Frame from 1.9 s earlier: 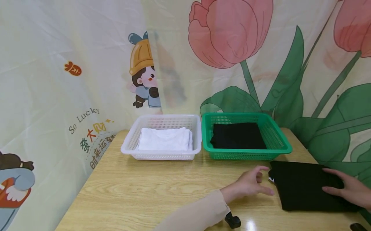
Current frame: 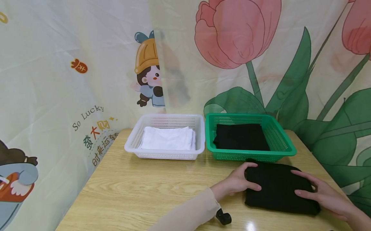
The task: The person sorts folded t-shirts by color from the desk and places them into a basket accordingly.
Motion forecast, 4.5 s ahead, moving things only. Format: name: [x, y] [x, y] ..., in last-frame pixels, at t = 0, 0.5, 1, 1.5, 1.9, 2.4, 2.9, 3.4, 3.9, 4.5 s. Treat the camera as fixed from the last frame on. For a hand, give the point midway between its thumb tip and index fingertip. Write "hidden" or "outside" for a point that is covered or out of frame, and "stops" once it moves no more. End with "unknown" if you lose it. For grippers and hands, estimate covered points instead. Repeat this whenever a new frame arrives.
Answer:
folded black t-shirt: [281, 187] [270, 185] [266, 178] [258, 153] [249, 133] [244, 132] [243, 133] [243, 135] stops
left hand: [259, 177] [248, 174] [243, 167] [238, 144] [230, 127] [228, 124] [227, 127] [227, 129] [226, 132] [227, 133]
right hand: [294, 179] [285, 177] [283, 167] [278, 143] [265, 126] [257, 124] [254, 125] [255, 127] [255, 131] [256, 133]

